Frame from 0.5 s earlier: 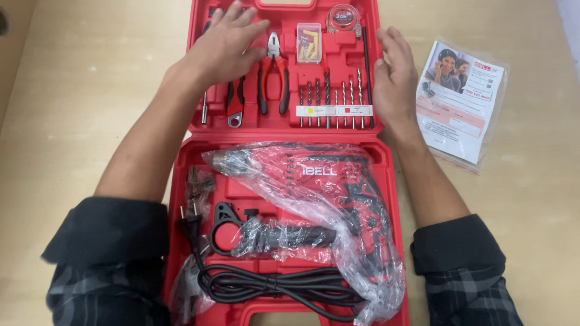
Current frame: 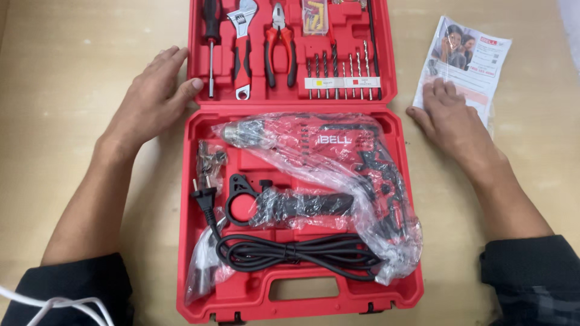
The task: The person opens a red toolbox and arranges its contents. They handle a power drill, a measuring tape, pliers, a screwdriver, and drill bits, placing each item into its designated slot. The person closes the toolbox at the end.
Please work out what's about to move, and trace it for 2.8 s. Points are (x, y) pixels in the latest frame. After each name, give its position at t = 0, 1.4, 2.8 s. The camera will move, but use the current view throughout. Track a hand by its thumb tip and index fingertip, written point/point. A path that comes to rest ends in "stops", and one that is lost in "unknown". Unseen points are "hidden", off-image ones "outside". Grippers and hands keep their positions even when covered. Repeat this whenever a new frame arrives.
red iBELL toolbox: (295, 149) (303, 133) (326, 186)
manual in clear plastic sleeve: (463, 72) (310, 180) hidden
left hand: (199, 79)/(184, 47) outside (203, 167)/(212, 110)
right hand: (415, 111)/(432, 88) (415, 1)/outside (457, 189)/(456, 120)

